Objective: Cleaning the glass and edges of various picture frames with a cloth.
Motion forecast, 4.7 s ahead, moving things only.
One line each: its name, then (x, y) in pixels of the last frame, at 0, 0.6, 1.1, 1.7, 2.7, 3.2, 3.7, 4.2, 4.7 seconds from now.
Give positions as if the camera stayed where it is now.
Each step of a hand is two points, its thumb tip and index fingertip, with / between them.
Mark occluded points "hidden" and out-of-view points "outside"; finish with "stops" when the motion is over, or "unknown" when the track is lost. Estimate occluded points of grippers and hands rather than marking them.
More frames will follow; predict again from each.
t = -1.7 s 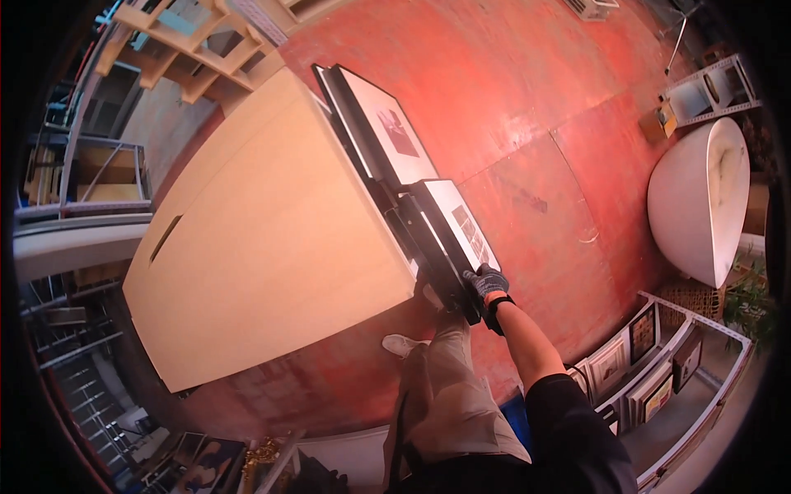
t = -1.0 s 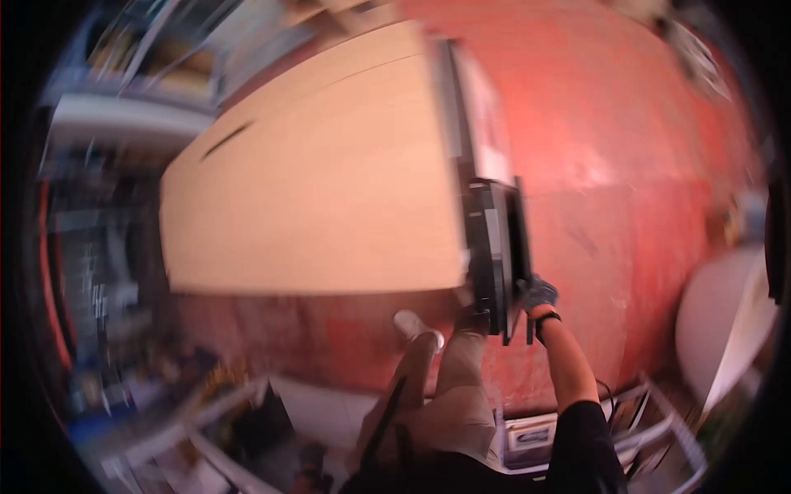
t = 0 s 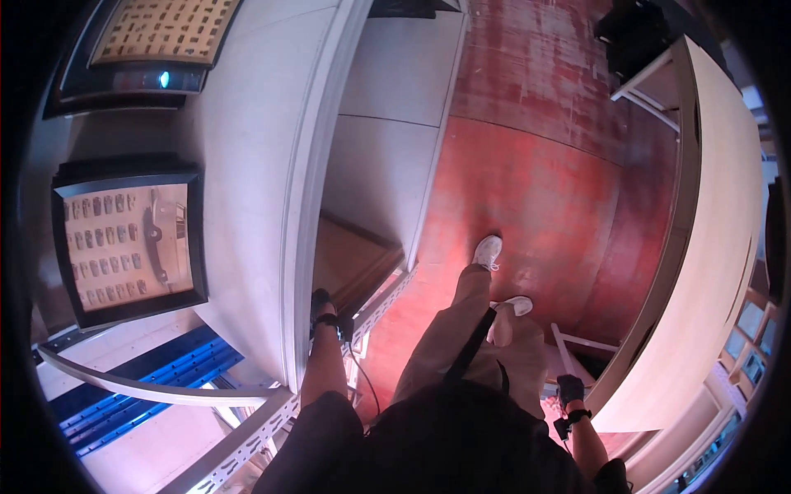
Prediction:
gold picture frame: (349, 266) (355, 248) (437, 173) (638, 99) (667, 321) (657, 321) (666, 316) (706, 352) (730, 396)
red and white checkered cloth: hidden hidden hidden hidden (585, 389) (600, 403) (612, 414) (639, 426) (677, 467)
left hand: (320, 289)/(316, 292) (332, 269)/(329, 261) (407, 211)/(403, 206) (536, 109)/(546, 113) (626, 249)/(623, 253) (654, 248)/(645, 245) (666, 233)/(663, 231) (728, 264)/(730, 256) unknown
right hand: (559, 385)/(558, 384) (567, 357)/(569, 345) (572, 355)/(572, 350) (601, 357)/(599, 352) (606, 390)/(603, 381) (586, 405)/(580, 410) (627, 406)/(622, 407) (648, 428)/(647, 425) (675, 467)/(682, 470)

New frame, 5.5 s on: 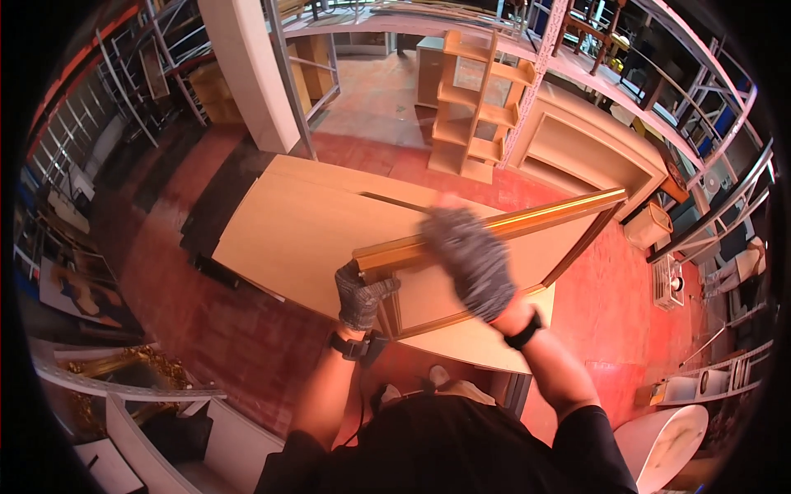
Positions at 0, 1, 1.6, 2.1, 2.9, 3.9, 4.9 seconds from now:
gold picture frame: (494, 259) (541, 260) (543, 261) (540, 263) (583, 216) (502, 206) (306, 390)
red and white checkered cloth: (439, 212) (467, 275) (592, 242) (589, 227) (594, 220) (536, 203) (427, 269)
left hand: (393, 277)/(383, 263) (388, 295)/(374, 260) (484, 279)/(464, 253) (556, 244)/(538, 216) (508, 243)/(461, 182) (385, 267)/(332, 224) (285, 477)/(247, 471)
right hand: (438, 256)/(421, 224) (477, 273)/(475, 245) (609, 232)/(608, 224) (605, 220)/(603, 212) (606, 214)/(610, 203) (548, 201)/(542, 194) (422, 253)/(418, 250)

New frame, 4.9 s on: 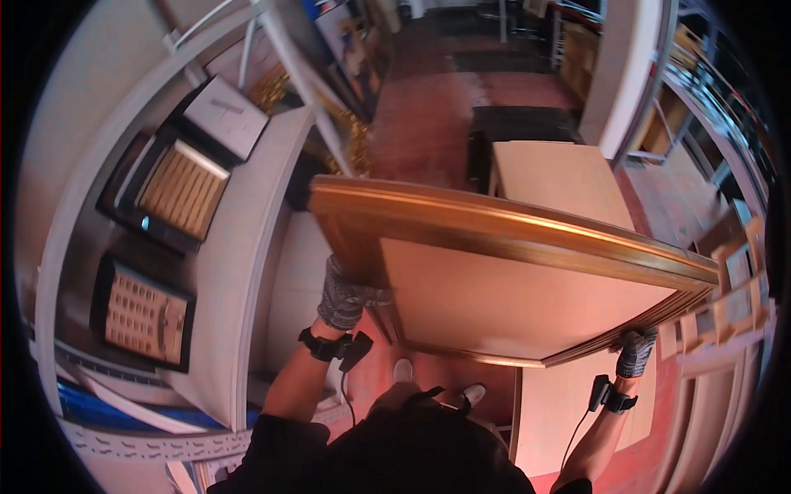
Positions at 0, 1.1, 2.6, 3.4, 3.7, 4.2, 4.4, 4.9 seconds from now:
gold picture frame: (507, 287) (356, 320) hidden (275, 388) hidden hidden hidden hidden
black-framed print with white mat: hidden hidden hidden hidden hidden (491, 479) (491, 480) outside
red and white checkered cloth: (618, 345) hidden hidden hidden hidden (456, 482) outside outside
left hand: (391, 296)/(375, 257) (347, 375)/(341, 384) (280, 445)/(276, 452) (347, 367)/(342, 353) (369, 339)/(375, 328) (392, 347)/(401, 338) (399, 346)/(410, 342) (429, 393)/(435, 388)
right hand: (630, 332)/(630, 328) (396, 254)/(385, 250) (478, 389)/(477, 392) (464, 452)/(470, 460) (463, 489)/outside (480, 479)/(470, 481) (476, 481)/(471, 486) outside

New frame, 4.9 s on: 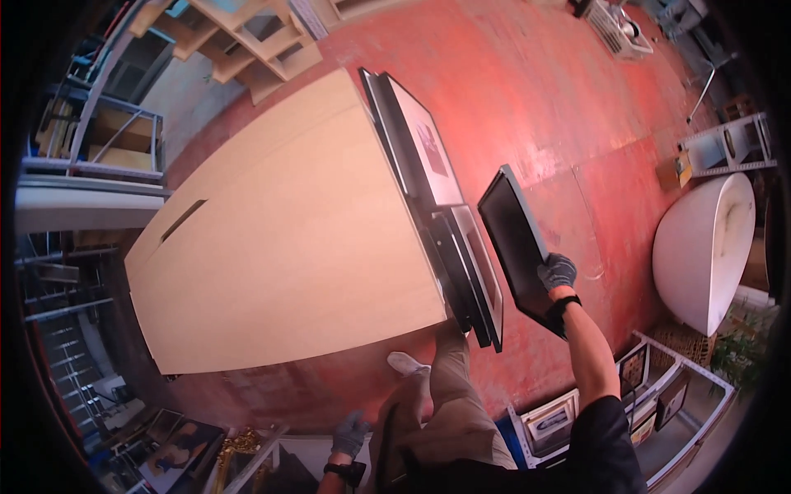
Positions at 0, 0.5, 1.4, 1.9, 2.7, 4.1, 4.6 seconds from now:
black-framed print with white mat: (519, 247) (599, 242) (129, 387) (129, 349) (145, 343) (142, 344) (86, 391)
red and white checkered cloth: (564, 324) (725, 343) (120, 355) hidden hidden (174, 181) hidden
left hand: (367, 422)/(363, 414) (386, 439)/(367, 396) (157, 421)/(142, 405) (153, 425)/(139, 415) (156, 426)/(143, 416) (156, 446)/(143, 440) (157, 426)/(142, 412)
right hand: (540, 265)/(545, 263) (686, 216)/(716, 199) (59, 310)/(93, 318) (141, 448)/(123, 443) (134, 411)/(121, 401) (157, 127)/(152, 140) unknown

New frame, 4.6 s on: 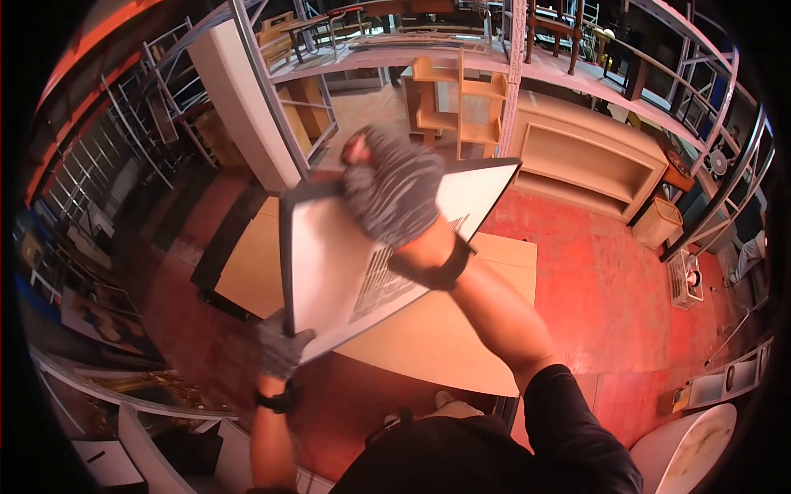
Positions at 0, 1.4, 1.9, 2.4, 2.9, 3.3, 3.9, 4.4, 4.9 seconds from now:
black-framed print with white mat: (377, 266) (403, 263) (396, 275) (400, 280) (404, 277) (379, 249) (389, 266) (369, 279) (382, 277)
red and white checkered cloth: (357, 151) hidden hidden hidden hidden (367, 158) (331, 307) hidden hidden
left hand: (311, 331)/(304, 312) (323, 326)/(310, 310) (318, 332)/(309, 318) (305, 335)/(290, 322) (302, 342)/(291, 329) (327, 357)/(319, 346) (315, 321)/(304, 306) (319, 328)/(308, 309) (318, 337)/(309, 319)
right hand: (355, 160)/(356, 164) (336, 307)/(323, 272) (478, 176)/(465, 163) (467, 190)/(450, 173) (475, 179)/(479, 181) (373, 159)/(364, 163) (286, 343)/(275, 326) (399, 212)/(387, 202) (436, 185)/(429, 177)

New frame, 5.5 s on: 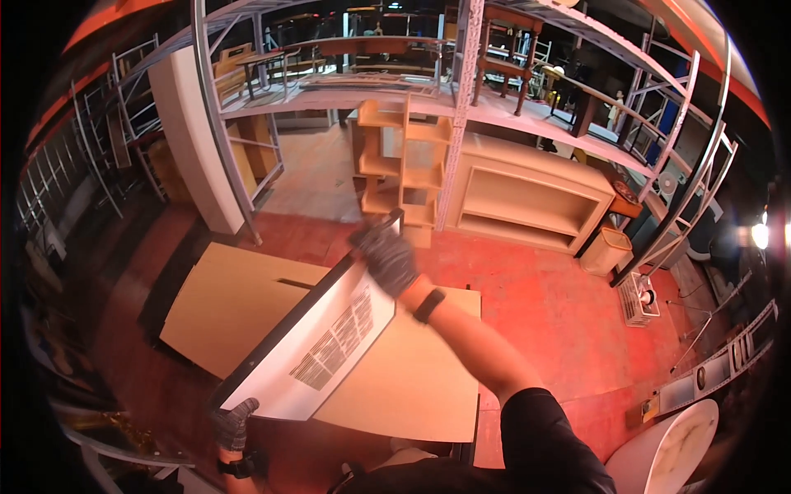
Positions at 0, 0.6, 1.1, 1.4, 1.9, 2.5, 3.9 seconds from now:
black-framed print with white mat: (324, 340) (325, 336) (306, 320) (340, 330) (334, 326) (334, 332) (385, 378)
red and white checkered cloth: hidden (400, 286) (332, 229) (319, 300) (312, 319) (419, 286) (446, 327)
left hand: (254, 404)/(244, 385) (226, 406)/(215, 379) (238, 378)/(223, 360) (257, 388)/(243, 377) (252, 388)/(245, 374) (278, 409)/(270, 401) (312, 392)/(298, 380)
right hand: (359, 253)/(355, 242) (382, 271)/(400, 273) (336, 224)/(332, 233) (297, 310)/(302, 304) (271, 345)/(269, 328) (407, 272)/(409, 274) (448, 314)/(452, 317)

